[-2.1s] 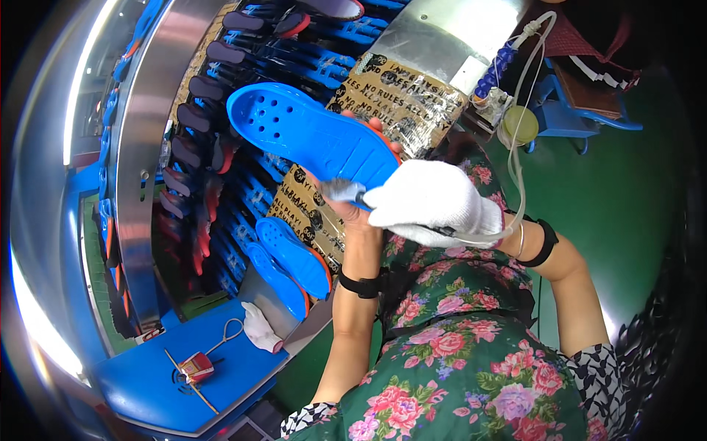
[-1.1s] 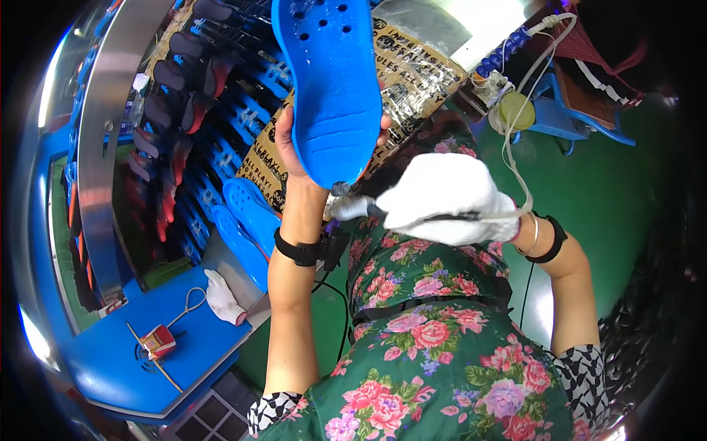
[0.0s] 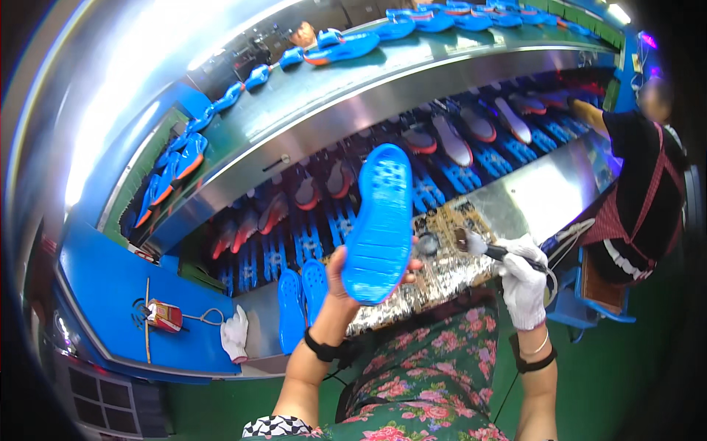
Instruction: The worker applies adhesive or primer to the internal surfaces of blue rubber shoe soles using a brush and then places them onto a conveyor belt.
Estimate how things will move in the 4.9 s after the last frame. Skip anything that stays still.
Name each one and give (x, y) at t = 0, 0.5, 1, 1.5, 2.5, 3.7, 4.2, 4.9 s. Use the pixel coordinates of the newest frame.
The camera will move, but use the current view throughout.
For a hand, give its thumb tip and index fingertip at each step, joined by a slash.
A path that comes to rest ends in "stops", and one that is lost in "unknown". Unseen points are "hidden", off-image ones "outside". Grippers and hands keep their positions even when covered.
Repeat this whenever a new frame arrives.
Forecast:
glue brush with feed tube: (495, 252) (455, 261) (479, 247) (467, 250) (439, 256) (433, 261) (430, 287) (435, 287)
blue rubber shoe sole: (379, 224) (233, 126) (233, 126) (233, 126) (233, 126) (233, 126) (233, 126) hidden
blue rubber shoe sole: hidden hidden hidden (323, 43) (433, 272) (412, 278) (412, 265) (403, 253)
left hand: (334, 244)/(399, 223) (210, 146)/(246, 119) (389, 60)/(356, 38) (315, 39)/(311, 42) (395, 270)/(434, 260) (380, 267)/(415, 260) (379, 258)/(434, 269) (372, 245)/(420, 246)
right hand: (506, 262)/(508, 248) (470, 263)/(469, 254) (492, 251)/(492, 244) (479, 253)/(478, 247) (451, 270)/(453, 255) (440, 290)/(438, 278) (441, 306)/(441, 295) (442, 309)/(443, 299)

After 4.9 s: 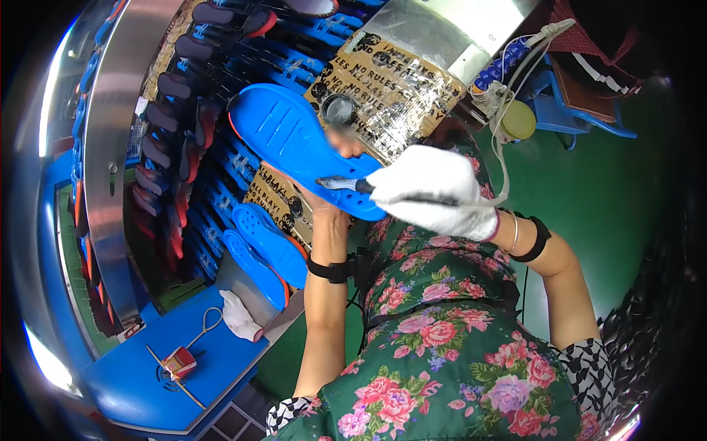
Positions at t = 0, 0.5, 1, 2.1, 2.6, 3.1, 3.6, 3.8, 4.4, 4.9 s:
glue brush with feed tube: (362, 185) (373, 221) (394, 209) (373, 101) (366, 151) (366, 152) (369, 209) (370, 202) (386, 204) (393, 164)
blue rubber shoe sole: (306, 151) (334, 131) (358, 126) (383, 158) (357, 144) (315, 121) (324, 111) (335, 105) (374, 112) (359, 105)
left hand: (265, 167)/(322, 129) (275, 124)/(357, 110) (308, 104)/(377, 101) (355, 169)/(395, 148) (336, 163)/(378, 134) (293, 148)/(347, 99) (284, 139)/(355, 94) (285, 133)/(364, 91) (312, 126)/(384, 106) (313, 119)/(369, 103)
right hand: (389, 210)/(381, 199) (398, 238)/(384, 233) (414, 206)/(408, 200) (406, 142)/(390, 126) (397, 185)/(384, 172) (396, 182)/(389, 170) (398, 216)/(388, 203) (393, 222)/(384, 212) (416, 224)/(405, 220) (415, 171)/(409, 153)

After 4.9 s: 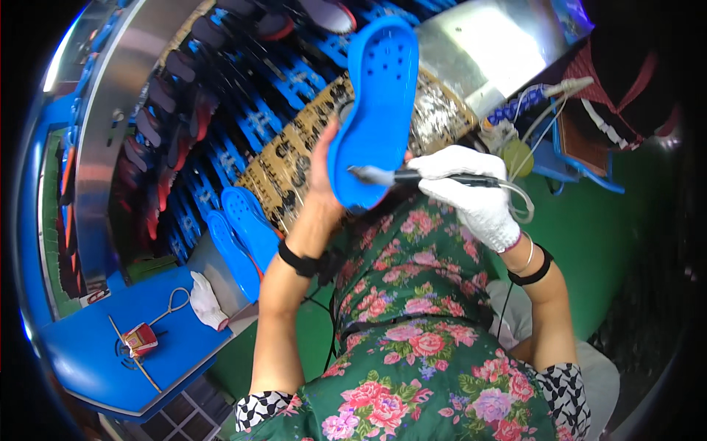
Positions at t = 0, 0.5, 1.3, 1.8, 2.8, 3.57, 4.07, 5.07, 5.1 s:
glue brush with feed tube: (404, 176) (463, 119) (422, 121) (421, 119) (439, 111) (351, 106) (336, 157) (357, 194) (358, 200)
blue rubber shoe sole: (376, 114) (216, 133) (74, 106) (74, 106) (74, 106) (74, 106) (74, 106) hidden hidden
blue rubber shoe sole: hidden hidden hidden outside (249, 84) (366, 170) (344, 153) (324, 139) (322, 143)
left hand: (330, 117)/(385, 114) (164, 234)/(262, 111) unknown
right hand: (424, 187)/(422, 168) (486, 136)/(491, 117) (442, 123)/(439, 114) (436, 124)/(435, 116) (463, 119)/(463, 104) (377, 152)/(364, 129) (367, 195)/(349, 176) (383, 212)/(373, 198) (385, 212)/(376, 198)

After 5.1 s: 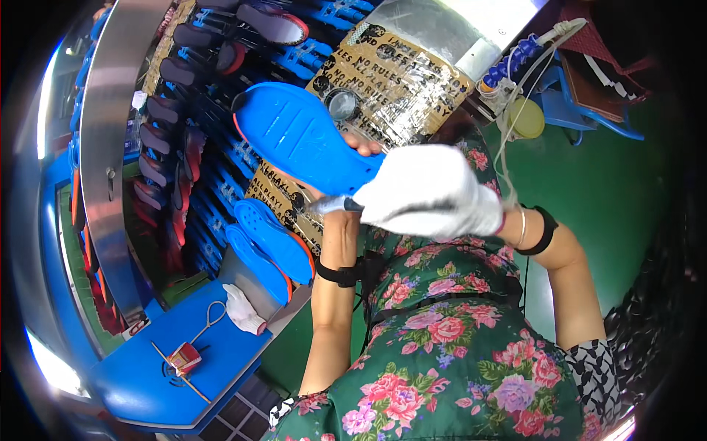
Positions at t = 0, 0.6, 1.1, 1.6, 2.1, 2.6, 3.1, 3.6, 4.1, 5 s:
glue brush with feed tube: (350, 203) (366, 208) (370, 218) (400, 184) (406, 136) (372, 109) (369, 119) (361, 176) (373, 195) (396, 185)
blue rubber shoe sole: (309, 146) (305, 133) (342, 121) (348, 105) (363, 169) (379, 150) (363, 147) (316, 120) (318, 113) (373, 92)
left hand: (273, 171)/(347, 138) (255, 161)/(319, 115) (270, 117)/(360, 99) (307, 93)/(367, 84) (314, 170)/(371, 148) (338, 163)/(397, 128) (340, 159)/(379, 131) (290, 149)/(358, 96) (280, 130)/(349, 86) (313, 100)/(394, 83)
right hand: (382, 209)/(367, 198) (396, 228)/(387, 221) (411, 235)/(393, 232) (422, 185)/(413, 172) (428, 137)/(420, 122) (409, 143)/(399, 128) (402, 160)/(389, 144) (393, 193)/(384, 182) (401, 222)/(392, 214) (434, 214)/(412, 212)

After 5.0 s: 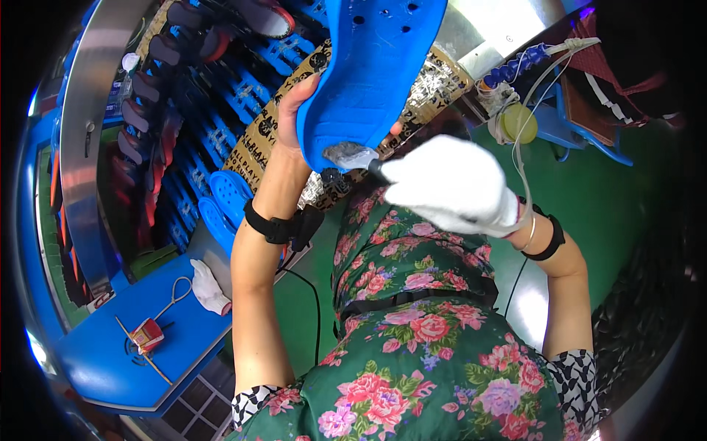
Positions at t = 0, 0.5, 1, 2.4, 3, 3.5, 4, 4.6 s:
glue brush with feed tube: (377, 166) (379, 118) (451, 81) (395, 92) (387, 84) (317, 99) (314, 121) (317, 179)
blue rubber shoe sole: (362, 72) (339, 75) (152, 109) hidden hidden hidden hidden hidden
blue rubber shoe sole: hidden hidden hidden hidden (275, 111) (335, 138) (332, 151) (310, 144)
left hand: (300, 71)/(383, 67) (292, 78)/(353, 70) (105, 238)/(178, 75) unknown
right hand: (413, 200)/(392, 194) (404, 136)/(402, 119) (477, 94)/(480, 82) (416, 91)/(413, 80) (417, 92)/(412, 69) (347, 116)/(342, 93) (350, 157)/(336, 141) (353, 198)/(337, 184)

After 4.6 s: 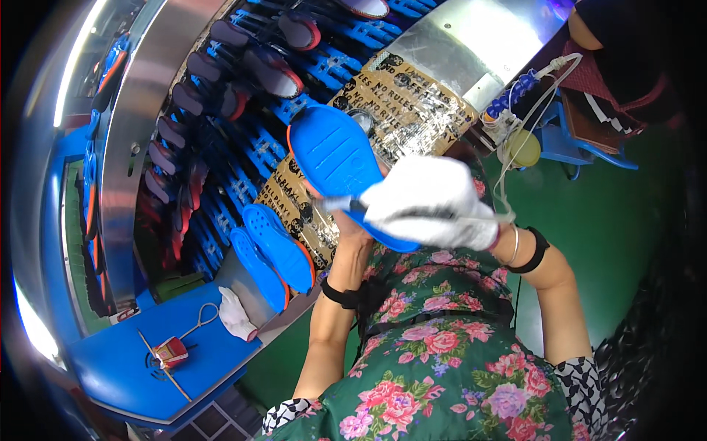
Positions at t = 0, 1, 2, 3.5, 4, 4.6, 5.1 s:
glue brush with feed tube: (357, 205) (379, 207) (394, 227) (393, 120) (389, 177) (389, 205) (399, 210)
blue rubber shoe sole: (348, 176) (324, 165) (387, 150) (398, 166) (371, 151) (350, 127) (370, 116)
left hand: (307, 187)/(351, 155) (274, 180)/(344, 151) (328, 110)/(404, 124) (372, 174)/(405, 154) (351, 168)/(396, 138) (315, 146)/(382, 110) (327, 132)/(400, 110)
right hand: (387, 222)/(373, 210) (401, 230)/(398, 217) (418, 249)/(407, 243) (416, 162)/(402, 146) (417, 188)/(412, 179) (415, 223)/(407, 212) (420, 235)/(414, 224)

